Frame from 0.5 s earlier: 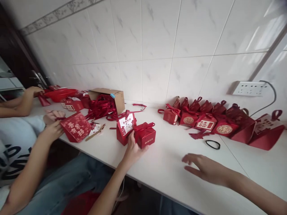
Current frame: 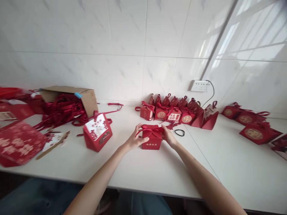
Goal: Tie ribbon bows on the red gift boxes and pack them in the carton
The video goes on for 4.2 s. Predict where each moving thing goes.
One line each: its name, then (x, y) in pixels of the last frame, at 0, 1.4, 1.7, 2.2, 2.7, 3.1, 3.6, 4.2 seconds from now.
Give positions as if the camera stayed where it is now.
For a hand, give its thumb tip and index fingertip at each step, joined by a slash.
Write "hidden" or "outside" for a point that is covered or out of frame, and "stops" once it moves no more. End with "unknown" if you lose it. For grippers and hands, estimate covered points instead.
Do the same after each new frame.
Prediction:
red gift box with gold emblem and ribbon: (152, 138) (162, 138) (162, 154) (153, 164) (154, 167) (155, 169) stops
left hand: (149, 138)/(143, 124) (144, 86)/(146, 95) (160, 84)/(162, 96) (148, 147)/(149, 146) (151, 158)/(151, 160) (152, 160)/(152, 163) (151, 157)/(152, 160) (150, 158)/(151, 162)
right hand: (160, 124)/(160, 133) (176, 81)/(183, 94) (168, 81)/(177, 98) (162, 149)/(162, 152) (158, 159)/(158, 162) (161, 161)/(160, 164) (163, 162)/(162, 162) (162, 163)/(162, 165)

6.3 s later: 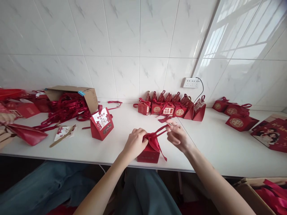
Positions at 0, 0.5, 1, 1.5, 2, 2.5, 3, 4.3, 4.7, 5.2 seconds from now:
left hand: (144, 139)/(148, 139) (144, 125)/(143, 124) (133, 114)/(137, 106) (128, 108)/(132, 107) (119, 118)/(109, 126) (121, 111)/(115, 120) (128, 111)/(130, 108) (143, 100)/(144, 98) (153, 103)/(154, 101) (158, 106)/(155, 110)
right hand: (171, 126)/(168, 123) (176, 107)/(175, 104) (159, 103)/(160, 92) (165, 106)/(165, 109) (171, 109)/(170, 112) (173, 112)/(173, 117) (170, 112)/(169, 117) (155, 98)/(156, 104) (156, 99)/(157, 99) (154, 99)/(156, 102)

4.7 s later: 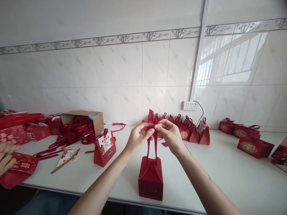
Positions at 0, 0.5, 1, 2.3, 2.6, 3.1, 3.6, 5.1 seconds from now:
left hand: (154, 128)/(154, 126) (158, 131)/(156, 135) (151, 128)/(150, 129) (154, 144)/(154, 144) (142, 139)/(141, 140) (126, 156)/(123, 161) (124, 164)/(120, 168) (144, 170)/(141, 172)
right hand: (155, 125)/(157, 124) (154, 125)/(156, 127) (160, 126)/(161, 128) (159, 141)/(152, 143) (170, 136)/(172, 129) (196, 159)/(201, 155) (204, 176)/(205, 172) (167, 169)/(169, 178)

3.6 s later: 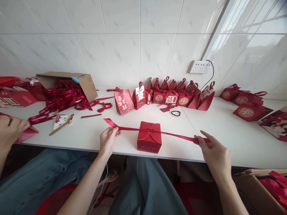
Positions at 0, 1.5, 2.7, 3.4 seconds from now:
left hand: (120, 128)/(116, 131) (140, 133)/(137, 134) (133, 136)/(130, 146) (136, 137)/(132, 142)
right hand: (198, 136)/(199, 133) (164, 132)/(165, 138) (163, 131)/(162, 144) (163, 133)/(168, 142)

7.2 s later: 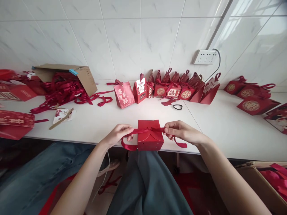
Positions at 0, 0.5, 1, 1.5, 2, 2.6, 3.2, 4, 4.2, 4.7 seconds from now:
left hand: (135, 129)/(130, 139) (137, 129)/(140, 133) (136, 129)/(141, 130) (142, 126)/(141, 129) (149, 121)/(152, 124) (146, 124)/(146, 126) (150, 129)/(153, 128) (150, 124)/(152, 130) (150, 125)/(150, 134) (150, 125)/(149, 136)
right hand: (163, 131)/(169, 137) (149, 124)/(147, 130) (151, 125)/(149, 126) (149, 124)/(146, 125) (151, 127)/(147, 129) (151, 124)/(155, 120) (155, 125)/(153, 124) (152, 134)/(150, 133) (153, 133)/(151, 133) (155, 132)/(154, 135)

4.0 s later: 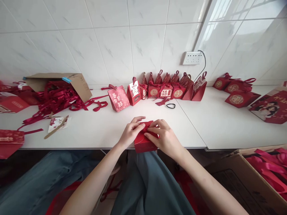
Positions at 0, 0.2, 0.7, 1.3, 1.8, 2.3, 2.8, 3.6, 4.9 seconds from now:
red gift box with gold emblem and ribbon: (146, 138) (147, 138) (147, 138) (147, 138) (147, 138) (148, 138) (148, 137) (148, 140) (151, 141)
left hand: (144, 124)/(147, 130) (144, 125)/(145, 134) (144, 125)/(144, 136) (145, 128)/(148, 134) (143, 127)/(148, 132) (142, 127)/(144, 132) (138, 135)/(139, 135) (135, 135)/(136, 140) (148, 134)/(151, 134)
right hand: (147, 133)/(145, 132) (147, 132)/(145, 132) (149, 131)/(149, 134) (148, 131)/(151, 131) (150, 130)/(150, 131) (154, 129)/(153, 131) (160, 127)/(162, 134) (154, 128)/(161, 136) (153, 116)/(154, 118)

